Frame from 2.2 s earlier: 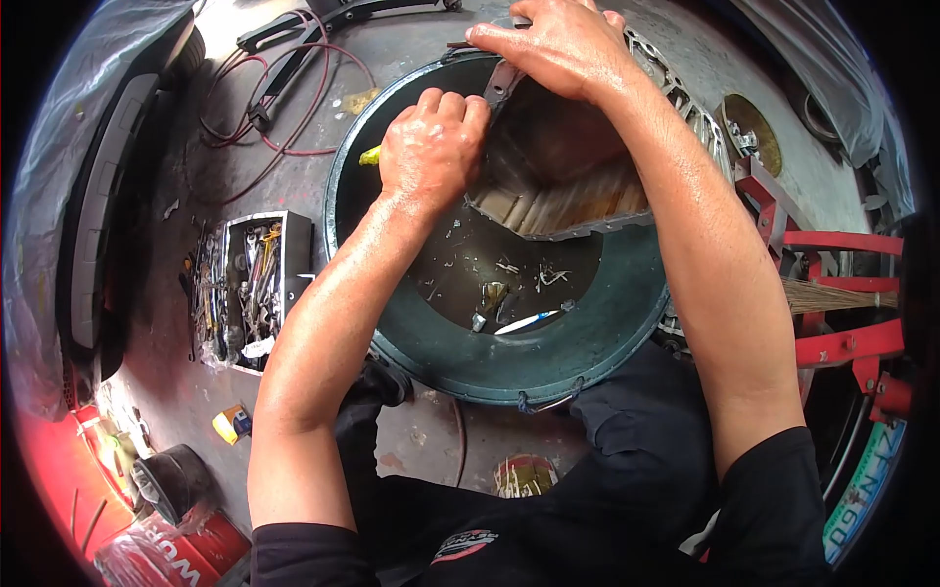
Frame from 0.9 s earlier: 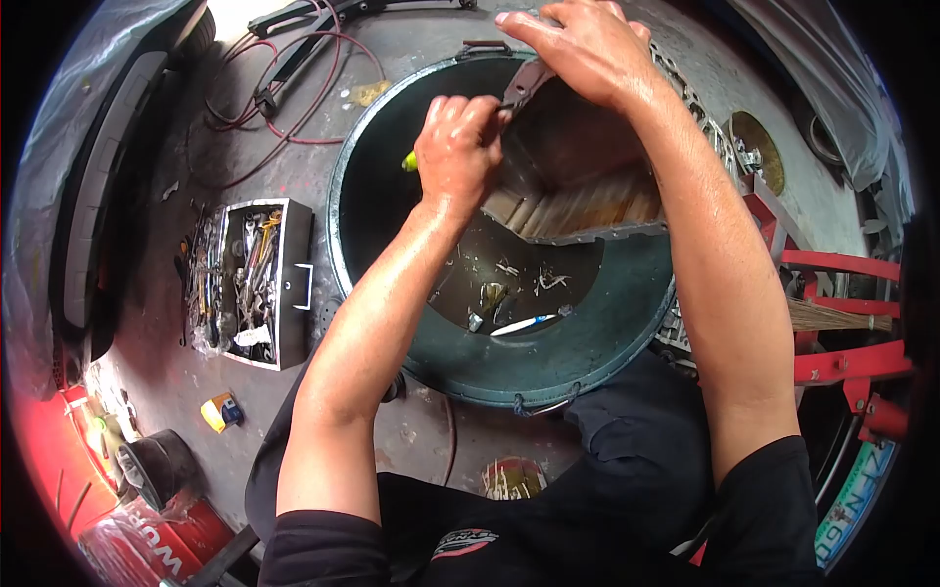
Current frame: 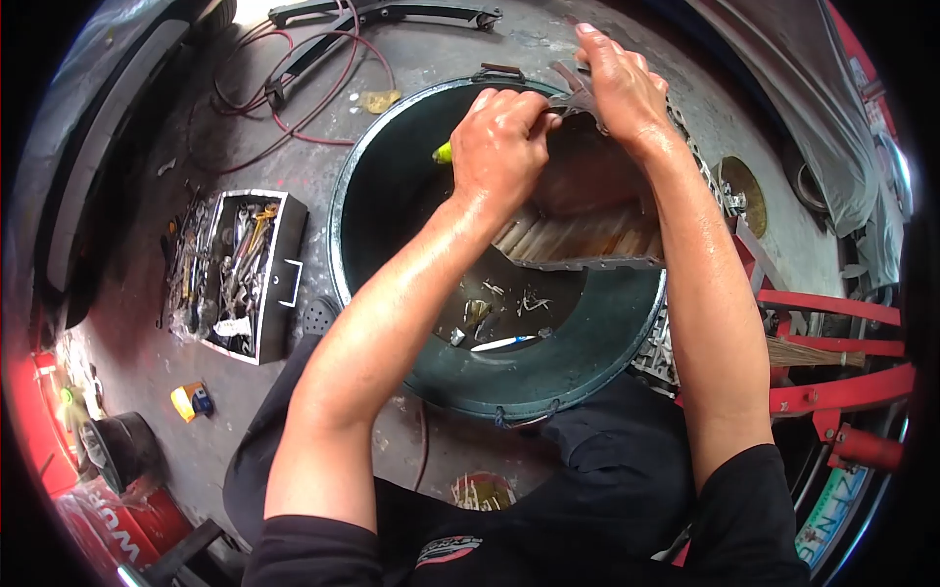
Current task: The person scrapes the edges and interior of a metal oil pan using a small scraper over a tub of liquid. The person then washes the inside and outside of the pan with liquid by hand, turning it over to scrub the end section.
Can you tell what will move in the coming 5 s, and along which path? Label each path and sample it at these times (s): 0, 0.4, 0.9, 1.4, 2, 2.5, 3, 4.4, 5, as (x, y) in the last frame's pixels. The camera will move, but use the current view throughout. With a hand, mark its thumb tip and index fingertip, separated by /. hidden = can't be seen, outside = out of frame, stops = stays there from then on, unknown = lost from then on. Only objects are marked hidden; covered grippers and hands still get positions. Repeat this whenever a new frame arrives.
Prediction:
metal oil pan: (585, 188) (578, 188) (578, 196) (555, 229) (549, 242) (571, 246) (570, 245) (566, 237) (562, 234)
small scraper with yellow-green handle: (446, 151) (443, 113) (521, 195) (611, 312) (613, 356) hidden hidden (552, 278) (546, 268)
left hand: (553, 119)/(542, 111) (550, 110)/(540, 101) (546, 137)/(538, 137) (626, 209)/(639, 232) (623, 241)/(638, 265) (638, 238)/(632, 215) (635, 216)/(631, 203) (618, 192)/(614, 193) (614, 198)/(607, 198)
right hand: (577, 40)/(579, 65) (589, 29)/(583, 59) (595, 38)/(596, 66) (651, 115)/(632, 124) (654, 140)/(635, 146) (676, 135)/(657, 134) (673, 125)/(655, 131) (659, 107)/(649, 127) (653, 105)/(645, 122)

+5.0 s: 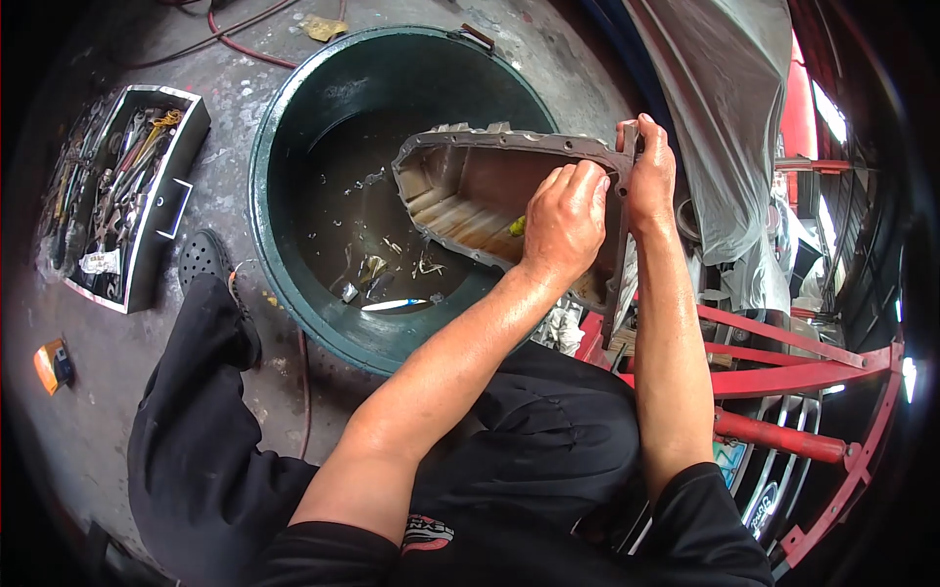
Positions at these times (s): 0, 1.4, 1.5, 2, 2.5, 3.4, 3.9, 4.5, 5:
metal oil pan: (514, 201) (523, 208) (525, 206) (534, 182) (538, 180) (534, 183) (542, 178) (552, 173) (555, 155)
small scraper with yellow-green handle: (520, 226) (493, 226) (463, 274) hidden hidden hidden (301, 200) stops
left hand: (602, 181)/(595, 180) (590, 208)/(583, 203) (528, 219)/(528, 211) (590, 159)/(582, 163) (616, 131)/(604, 132) (346, 171)/(341, 159) unknown
right hand: (643, 123)/(621, 130) (638, 120)/(626, 123) (637, 112)/(625, 111) (641, 90)/(617, 101) (655, 90)/(619, 99) (658, 65)/(621, 80) unknown

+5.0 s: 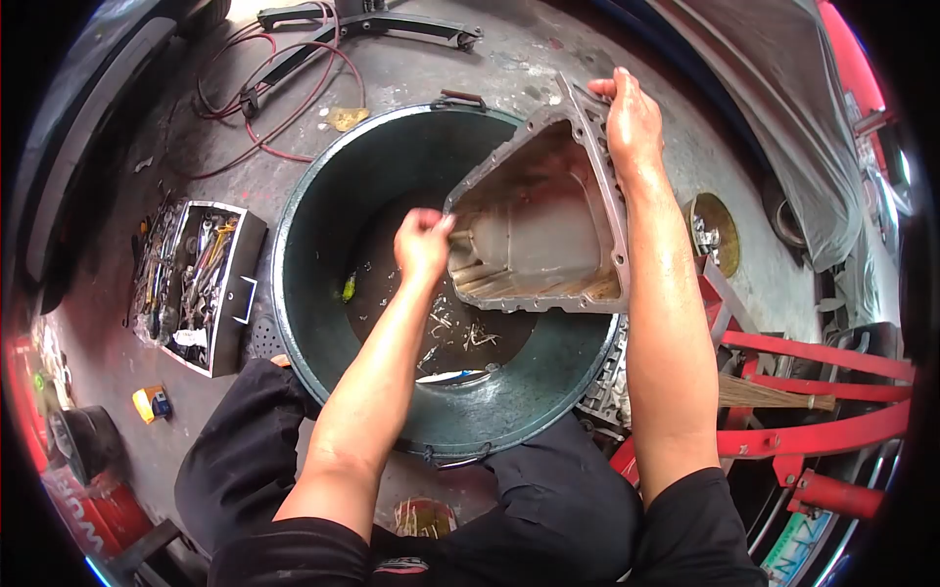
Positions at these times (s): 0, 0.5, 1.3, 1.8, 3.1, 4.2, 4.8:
metal oil pan: (540, 217) (531, 215) (541, 219) (554, 216) (531, 231) stops
small dark olive scrub pad: hidden (585, 142) (573, 121) (565, 108) (556, 118) hidden hidden
left hand: (449, 224)/(439, 226) (597, 152)/(576, 107) (607, 82)/(593, 59) (549, 137)/(543, 96) (544, 158)/(542, 136) (511, 186)/(489, 159) (469, 186)/(455, 171)
right hand: (620, 71)/(590, 89) (621, 77)/(596, 93) (640, 101)/(627, 92) (607, 72)/(577, 78) (609, 78)/(591, 92) (564, 103)/(585, 94) (567, 89)/(581, 75)

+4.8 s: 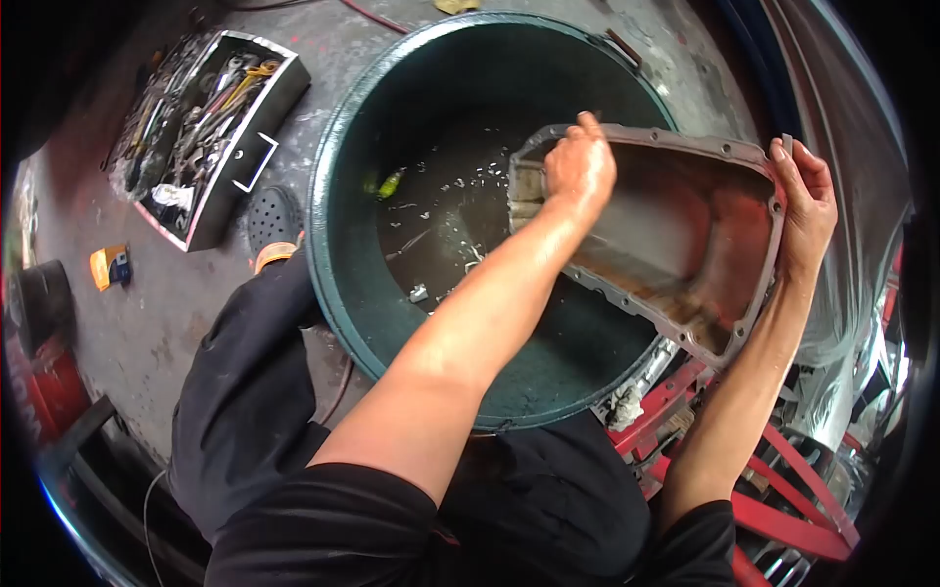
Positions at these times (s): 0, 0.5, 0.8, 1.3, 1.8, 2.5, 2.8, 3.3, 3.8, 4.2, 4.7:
metal oil pan: (661, 232) (656, 220) (658, 217) (649, 212) (655, 208) (653, 205) (652, 195) (655, 204) (656, 203) (656, 207) (646, 198)
left hand: (603, 146)/(592, 120) (558, 142)/(548, 140) (539, 147)/(530, 140) (509, 155)/(506, 150) (531, 153)/(522, 142) (499, 142)/(492, 141) (487, 154)/(480, 146) (521, 167)/(505, 158) (528, 165)/(518, 160) (523, 152)/(519, 164) (511, 222)/(506, 205)
right hand: (778, 147)/(787, 140) (774, 133)/(779, 124) (774, 125)/(778, 116) (775, 121)/(778, 111) (768, 108)/(769, 98) (763, 96)/(764, 87) (757, 84)/(756, 75) (763, 96)/(762, 84) (762, 94)/(761, 85) (766, 90)/(763, 81) (745, 80)/(752, 73)

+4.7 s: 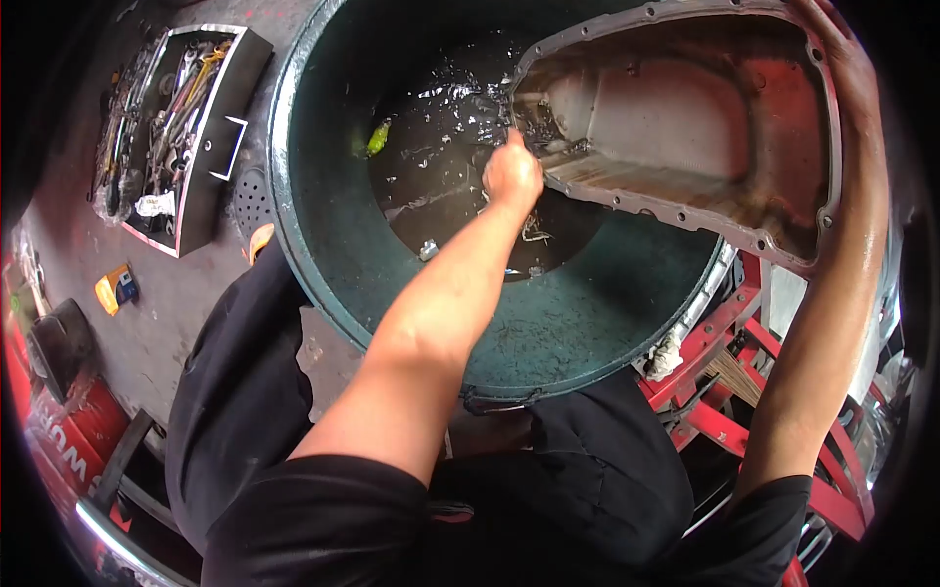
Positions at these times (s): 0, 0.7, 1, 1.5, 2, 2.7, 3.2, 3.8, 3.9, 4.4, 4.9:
metal oil pan: (683, 125) (694, 150) (689, 149) (692, 152) (690, 149) (688, 130) (686, 126) (708, 128) (727, 139) (716, 127) (709, 130)
small dark olive scrub pad: hidden hidden hidden hidden hidden hidden hidden hidden hidden (758, 241) (736, 221)
left hand: (523, 159)/(515, 140) (563, 198)/(560, 170) (591, 213)/(590, 201) (600, 215)/(597, 193) (574, 195)/(560, 179) (527, 173)/(549, 182) (526, 164)/(525, 157) (517, 144)/(515, 126) (524, 166)/(524, 147) (718, 284)/(744, 225) (697, 249)/(712, 198)

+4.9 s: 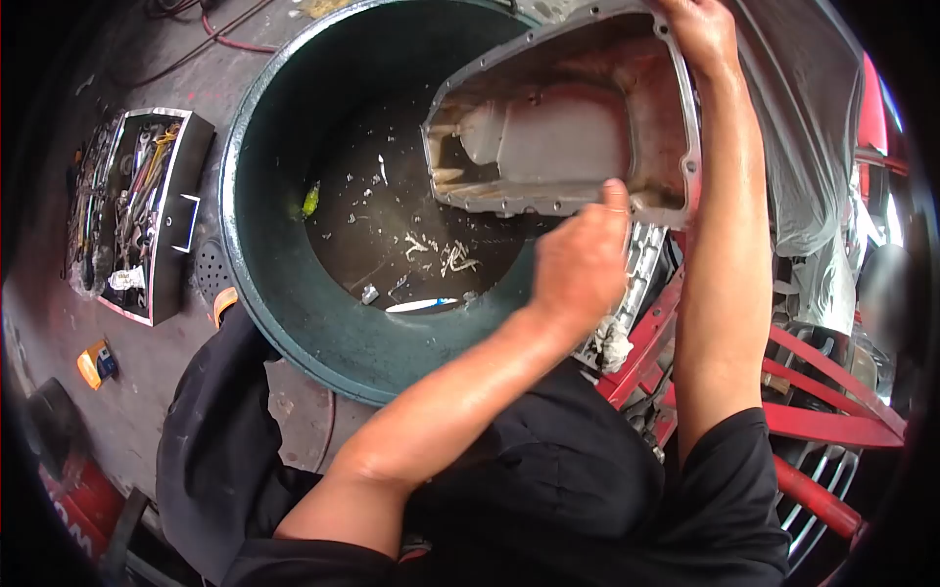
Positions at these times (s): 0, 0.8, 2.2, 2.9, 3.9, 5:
metal oil pan: (570, 125) (579, 113) (591, 117) (633, 122) (627, 112) (601, 226)
small dark olive scrub pad: (609, 193) (564, 178) hidden hidden hidden hidden
left hand: (584, 229)/(586, 182) (537, 207)/(551, 168) (661, 250)/(701, 196) (669, 186)/(721, 153) (625, 267)/(684, 247) (636, 411)/(689, 376)
right hand: outside outside (745, 116)/(695, 84) (715, 144)/(718, 151) (693, 146)/(692, 140) (730, 241)/(722, 225)

